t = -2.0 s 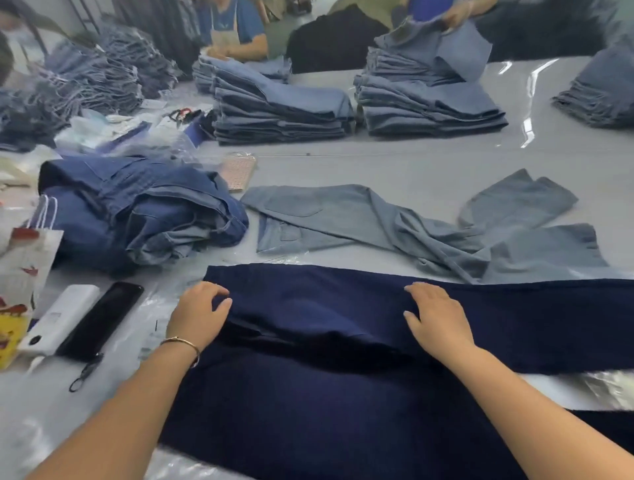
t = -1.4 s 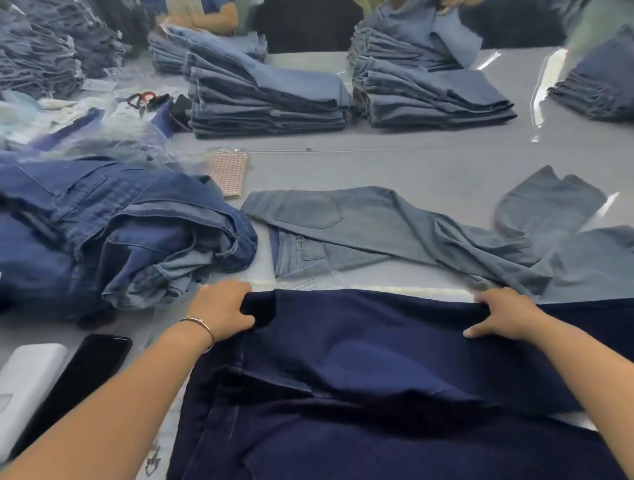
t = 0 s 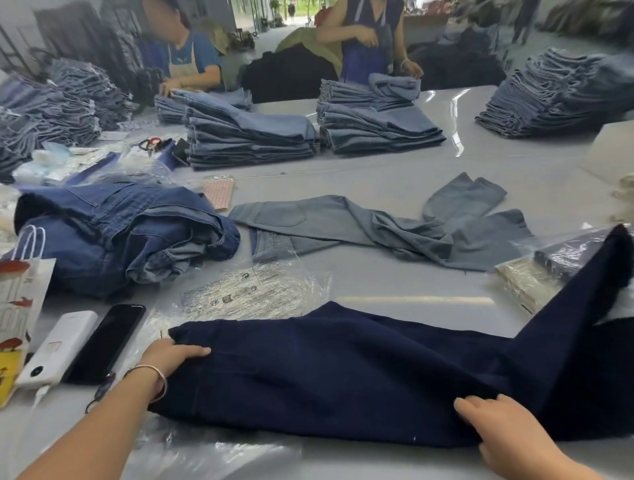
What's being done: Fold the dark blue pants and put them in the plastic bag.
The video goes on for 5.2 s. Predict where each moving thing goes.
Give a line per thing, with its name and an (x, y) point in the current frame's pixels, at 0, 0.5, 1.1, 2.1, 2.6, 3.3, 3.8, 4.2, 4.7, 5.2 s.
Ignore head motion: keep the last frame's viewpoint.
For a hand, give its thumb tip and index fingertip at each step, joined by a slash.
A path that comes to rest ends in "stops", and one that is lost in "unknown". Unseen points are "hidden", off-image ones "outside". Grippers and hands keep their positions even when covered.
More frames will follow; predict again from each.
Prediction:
dark blue pants: (381, 376) (352, 369) (383, 357) (455, 357) (470, 361) (477, 367) (481, 355) (483, 346) (464, 335) (397, 358)
left hand: (212, 352)/(194, 350) (182, 354)/(145, 320) (477, 407)/(466, 374) (421, 386)/(430, 373) (398, 392)/(417, 379) (414, 398)/(441, 379) (406, 347)/(385, 326) (442, 368)/(409, 330) (407, 311)/(418, 329) (392, 332)/(387, 334)
right hand: (492, 443)/(457, 410) (508, 424)/(485, 388) (554, 282)/(528, 274) outside outside outside outside outside (490, 266)/(486, 252) (447, 320)/(437, 290)

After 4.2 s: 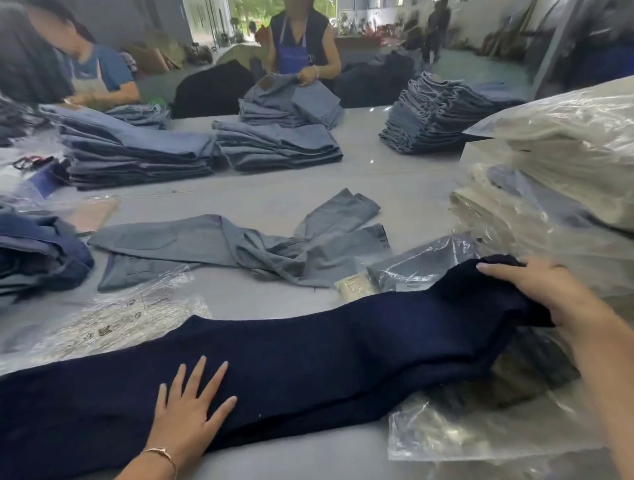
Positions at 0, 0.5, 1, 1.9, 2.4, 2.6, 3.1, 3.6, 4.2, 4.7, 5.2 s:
dark blue pants: (277, 371) (188, 369) (189, 390) (186, 393) (189, 369) (202, 391) (274, 377) (263, 376) (271, 379) (294, 378) (294, 366)
clear plastic bag: (114, 327) (114, 327) (114, 327) (114, 327) (114, 327) (114, 327) (114, 327) (114, 327) (91, 394) (109, 384) (127, 371)
left hand: (230, 399)/(218, 357) (186, 342)/(217, 358) (191, 363)/(188, 366) (21, 414)/outside (40, 327)/(33, 321) (209, 316)/(202, 290) (238, 362)/(236, 329) (232, 372)/(237, 338) outside outside (122, 439)/(93, 452)
right hand: (473, 267)/(490, 272) (213, 295)/(229, 280) (228, 349)/(236, 315) (172, 418)/(188, 399) (160, 381)/(169, 355) (239, 286)/(218, 300) (328, 354)/(329, 336) (265, 361)/(277, 323) (260, 364)/(274, 304) (301, 360)/(299, 349) (245, 424)/(286, 329)

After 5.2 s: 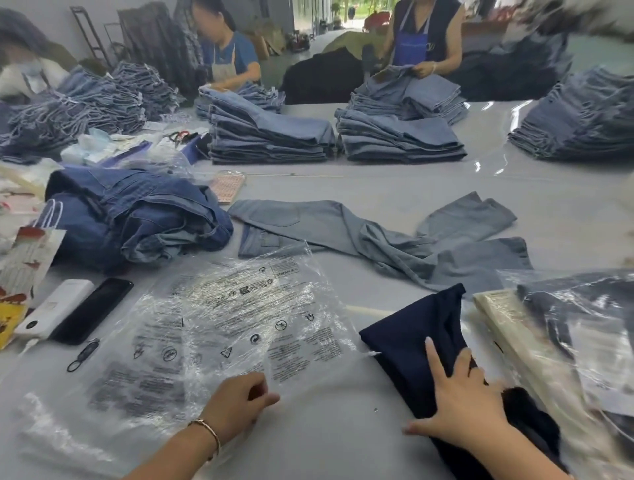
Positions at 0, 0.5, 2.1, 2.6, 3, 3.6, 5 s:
dark blue pants: (451, 376) (479, 383) hidden hidden hidden (322, 328) (332, 334)
clear plastic bag: (253, 332) (257, 344) (311, 344) (342, 326) (338, 336) (334, 350) (339, 349)
left hand: (277, 396)/(260, 401) (280, 437)/(282, 437) (387, 393)/(403, 396) (295, 381)/(317, 346) unknown
right hand: (397, 419)/(437, 334) (461, 361)/(458, 305) unknown

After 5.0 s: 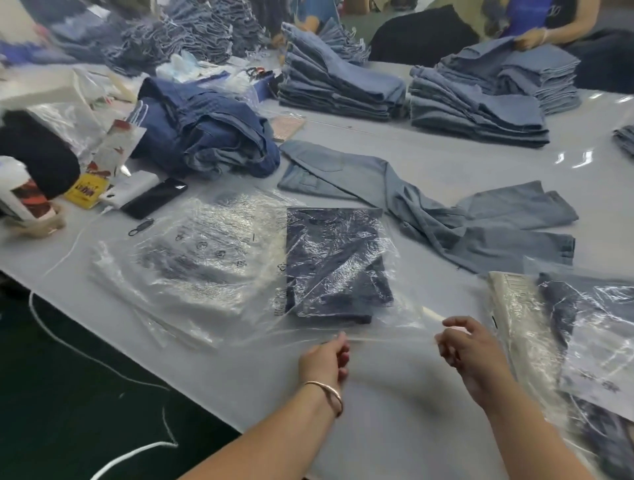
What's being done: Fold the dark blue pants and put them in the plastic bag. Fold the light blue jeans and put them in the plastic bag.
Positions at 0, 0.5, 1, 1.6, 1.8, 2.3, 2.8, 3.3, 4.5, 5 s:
dark blue pants: (335, 264) (328, 274) (327, 276) outside (622, 359) outside stops
clear plastic bag: (337, 277) (327, 289) (329, 291) outside (617, 378) outside stops
light blue jeans: (426, 213) (426, 213) (426, 213) (426, 213) (426, 213) (426, 213) (426, 213) (397, 187) (384, 161) (329, 167)
left hand: (347, 336)/(345, 343) (205, 300)/(209, 298) (309, 281)/(302, 290) outside outside/(627, 341) (449, 302)/(452, 305) (298, 195)/(303, 194) (301, 188)/(307, 187) (340, 114)/(349, 122) unknown
right hand: (441, 341)/(442, 325) (421, 336)/(424, 339) (347, 294)/(363, 292) outside outside (571, 295)/(586, 279) (360, 209)/(379, 182) (388, 203)/(408, 180) (444, 185)/(490, 145) unknown

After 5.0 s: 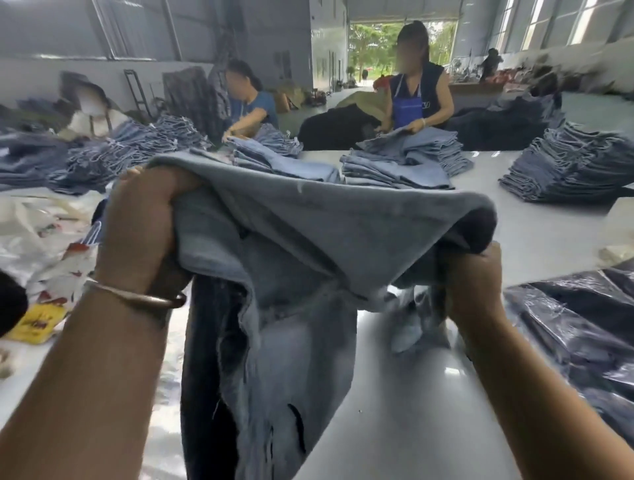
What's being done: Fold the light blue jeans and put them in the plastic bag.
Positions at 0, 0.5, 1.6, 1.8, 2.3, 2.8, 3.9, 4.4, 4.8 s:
light blue jeans: (319, 273) (281, 286) (273, 297) (270, 301) (274, 311) (297, 321) (298, 321) (304, 311) (316, 293)

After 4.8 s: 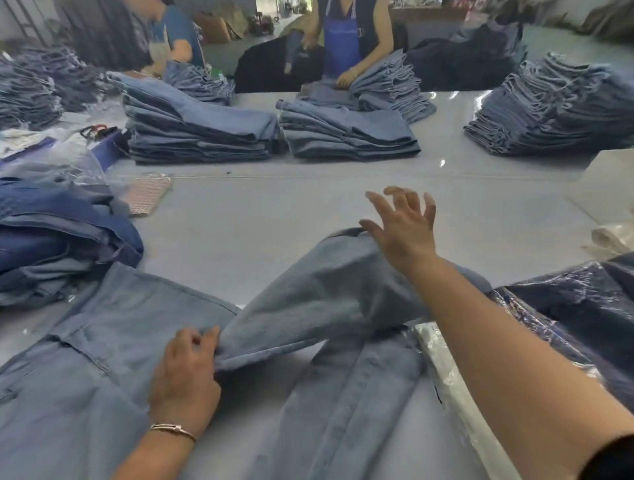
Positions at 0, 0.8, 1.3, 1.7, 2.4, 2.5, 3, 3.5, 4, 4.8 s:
light blue jeans: (213, 346) (214, 342) (207, 379) (185, 407) outside (293, 461) (253, 417) (217, 409) (196, 410) (155, 426)
left hand: (197, 383)/(215, 342) (220, 380)/(222, 341) (259, 414)/(258, 391) outside (298, 352)/(302, 415) (264, 332)/(275, 368) (284, 445)/(277, 402) (29, 420)/(20, 404) (43, 367)/(13, 382) (39, 399)/(49, 370)
right hand: (364, 216)/(368, 193) (443, 255)/(431, 248) (395, 315)/(379, 303) (395, 386)/(375, 392) (601, 325)/(585, 312) (580, 344)/(544, 295) (514, 402)/(533, 354) (258, 450)/(272, 427) (280, 447)/(286, 459) (234, 431)/(249, 446)

